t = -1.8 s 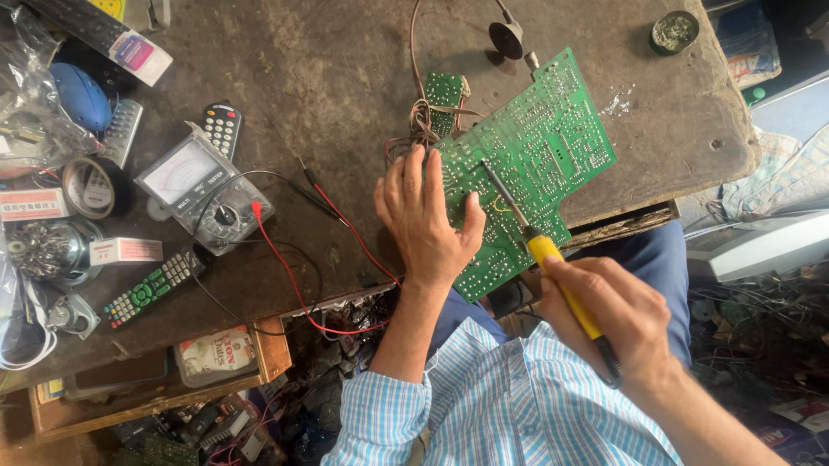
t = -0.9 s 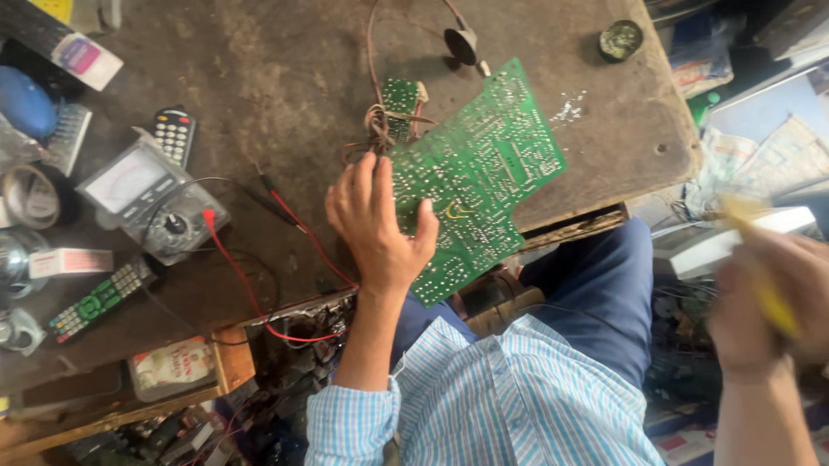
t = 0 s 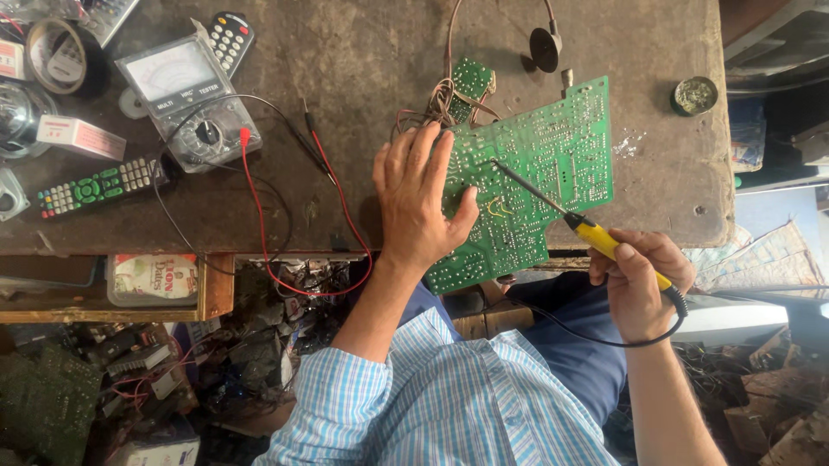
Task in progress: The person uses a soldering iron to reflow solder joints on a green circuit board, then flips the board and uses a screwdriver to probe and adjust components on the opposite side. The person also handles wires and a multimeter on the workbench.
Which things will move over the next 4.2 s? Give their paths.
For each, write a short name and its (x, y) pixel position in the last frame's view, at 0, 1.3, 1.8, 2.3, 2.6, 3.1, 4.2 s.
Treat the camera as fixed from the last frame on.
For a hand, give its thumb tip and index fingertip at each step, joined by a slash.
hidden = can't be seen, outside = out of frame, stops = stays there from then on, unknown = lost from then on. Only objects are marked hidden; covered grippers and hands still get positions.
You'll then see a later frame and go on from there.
yellow-handled soldering iron: (595, 236) (785, 318) (606, 259) (579, 258) (587, 250) (584, 257) (594, 260)
right hand: (627, 250)/(618, 239) (792, 311)/(781, 291) (621, 280)/(636, 266) (590, 279)/(603, 262) (601, 271)/(607, 252) (597, 275)/(607, 256) (618, 279)/(617, 271)

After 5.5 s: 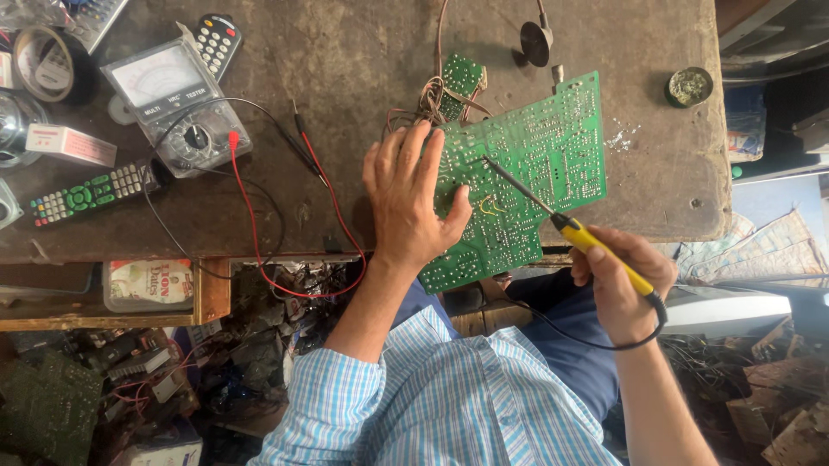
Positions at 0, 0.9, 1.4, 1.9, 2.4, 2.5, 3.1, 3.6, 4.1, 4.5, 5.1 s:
yellow-handled soldering iron: (579, 237) (555, 252) (537, 255) (809, 360) (589, 291) (560, 285) (501, 276) (495, 270) (485, 266) (481, 262) (492, 272)
left hand: (463, 189)/(436, 131) (463, 189)/(437, 131) (469, 188)/(443, 132) (478, 191)/(452, 135) (473, 187)/(447, 129) (471, 183)/(444, 129) (466, 181)/(442, 124) (465, 178)/(444, 123) (461, 173)/(443, 121) (459, 173)/(440, 117) (453, 173)/(437, 118)
right hand: (596, 249)/(591, 234) (560, 264)/(574, 249) (537, 265)/(550, 253) (787, 363)/(793, 339) (586, 319)/(609, 300) (555, 307)/(566, 288) (499, 293)/(508, 284) (484, 291)/(487, 277) (469, 295)/(471, 274) (466, 289)/(466, 270) (477, 307)/(474, 287)

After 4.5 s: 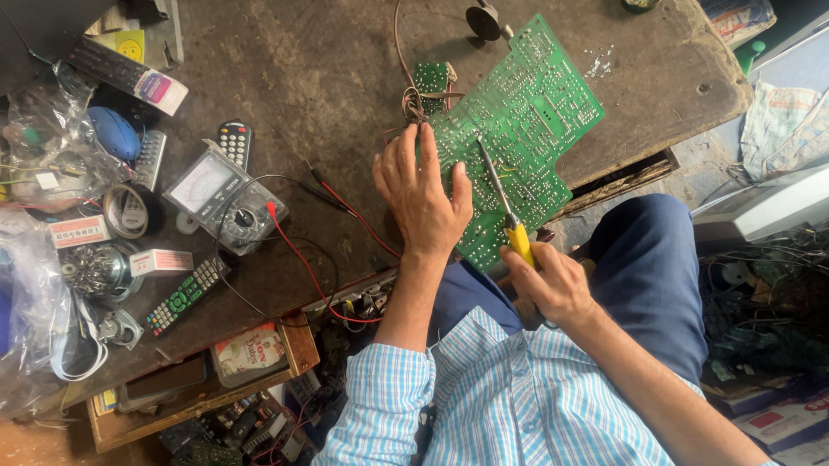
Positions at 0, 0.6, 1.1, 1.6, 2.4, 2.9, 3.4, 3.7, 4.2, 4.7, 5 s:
yellow-handled soldering iron: (517, 238) (529, 242) (517, 238) (637, 173) (515, 242) (609, 189) (693, 165) (781, 189) (587, 241) hidden hidden
left hand: (461, 165)/(424, 125) (456, 168)/(421, 127) (459, 166)/(424, 124) (459, 171)/(425, 128) (457, 172)/(426, 129) (462, 170)/(426, 132) (460, 174)/(424, 135) (459, 173)/(423, 133) (457, 176)/(423, 137) (457, 189)/(420, 152) (461, 183)/(426, 147)
right hand: (514, 269)/(505, 250) (529, 281)/(517, 261) (512, 273)/(503, 253) (587, 209)/(592, 192) (508, 277)/(500, 261) (598, 204)/(589, 197) (664, 196)/(667, 176) (752, 252)/(759, 185) (577, 254)/(586, 239) (522, 228)/(524, 226) (576, 268)/(565, 256)

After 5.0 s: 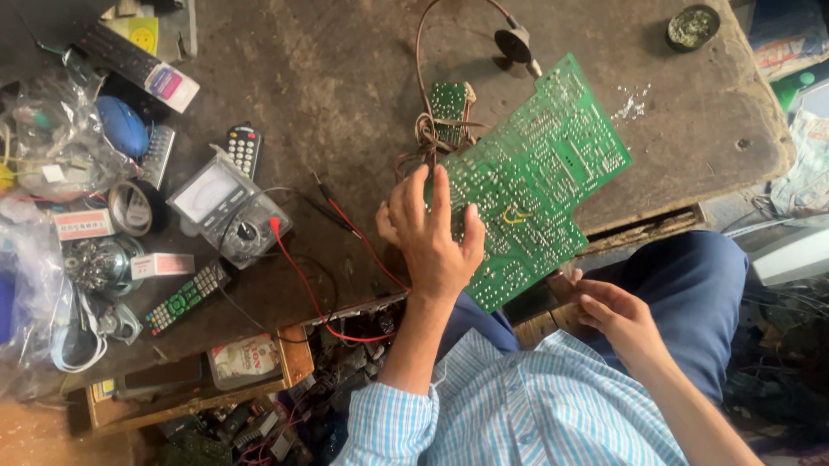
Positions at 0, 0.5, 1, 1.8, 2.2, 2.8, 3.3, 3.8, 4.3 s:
large green circuit board: (528, 183) (523, 155) (515, 150) (516, 148) (518, 163) (521, 187) (513, 151) (516, 151) (521, 153)
red-orange handled screwdriver: hidden hidden hidden hidden (604, 262) (579, 288) (711, 298) (827, 380) (646, 317)
wooden drawer full of tools and wires: (615, 238) (615, 238) (615, 238) (581, 240) (572, 284) (584, 301) stops
left hand: (473, 207)/(440, 168) (468, 214)/(423, 167) (464, 223)/(448, 190) (448, 189)/(422, 149) (444, 171)/(420, 144) (477, 154)/(455, 136) (473, 170)/(447, 137) (475, 191)/(454, 151) (490, 194)/(463, 148)
right hand: (583, 294)/(574, 279) (562, 252)/(557, 206) (583, 182)/(575, 158) (547, 276)/(526, 254) (578, 353)/(555, 332) (598, 309)/(583, 284) (655, 325)/(634, 296) outside (646, 373)/(674, 316)

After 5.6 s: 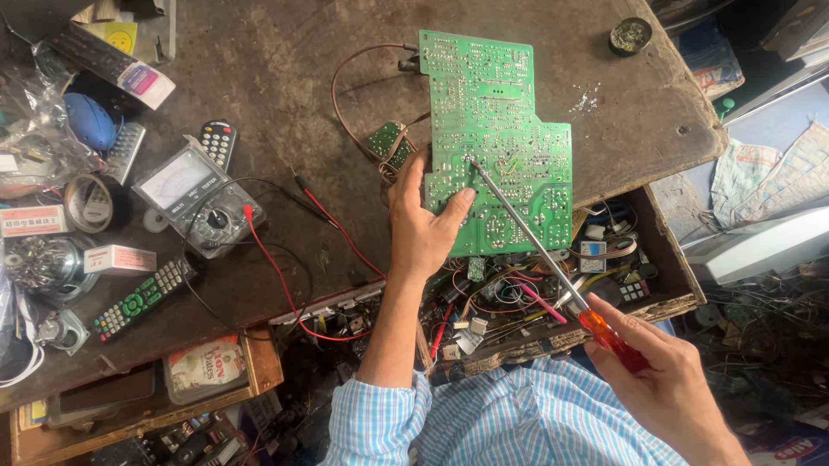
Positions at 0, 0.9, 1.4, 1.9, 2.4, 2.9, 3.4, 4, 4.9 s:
large green circuit board: (495, 149) (512, 158) stops
red-orange handled screwdriver: (579, 303) (658, 295) (606, 322) (603, 316) (613, 308) (620, 316) (636, 316) stops
left hand: (470, 192)/(435, 146) (486, 192)/(450, 153) (485, 195)/(456, 157) (490, 195)/(463, 163) (488, 187)/(439, 148) (490, 192)/(446, 154) stops
right hand: (592, 350)/(594, 295) (665, 348)/(690, 299) (623, 373)/(631, 326) (615, 365)/(619, 319) (630, 353)/(627, 307) (645, 365)/(636, 315) (659, 362)/(654, 316) stops

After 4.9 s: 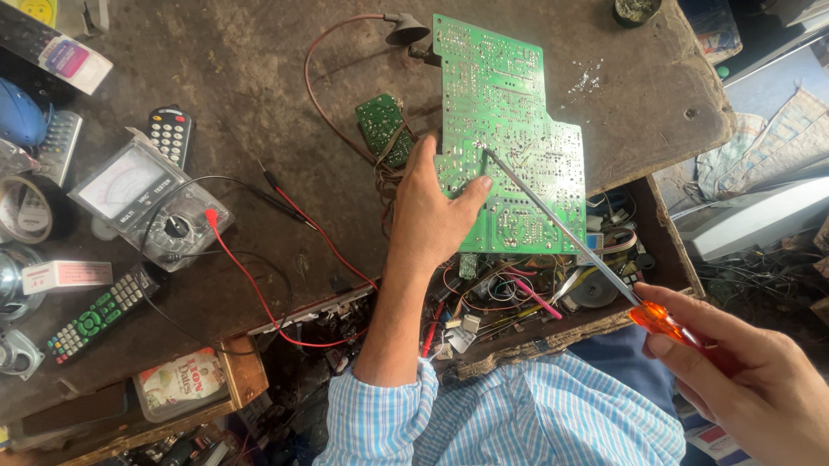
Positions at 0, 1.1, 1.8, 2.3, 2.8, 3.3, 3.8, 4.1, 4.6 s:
red-orange handled screwdriver: (635, 302) (641, 308) (625, 314) (634, 305) (618, 306) (623, 307) (619, 307) (616, 306) (632, 296)
left hand: (485, 180)/(434, 135) (492, 184)/(444, 140) (492, 185)/(442, 139) (490, 184)/(443, 141) (488, 184)/(448, 143) (488, 183)/(447, 144) (490, 185)/(449, 145) stops
right hand: (657, 346)/(651, 299) (662, 365)/(653, 308) (653, 372)/(641, 316) (657, 356)/(650, 301) (645, 365)/(626, 300) (644, 355)/(635, 304) (643, 356)/(629, 303) (642, 356)/(628, 303) (662, 328)/(635, 291)

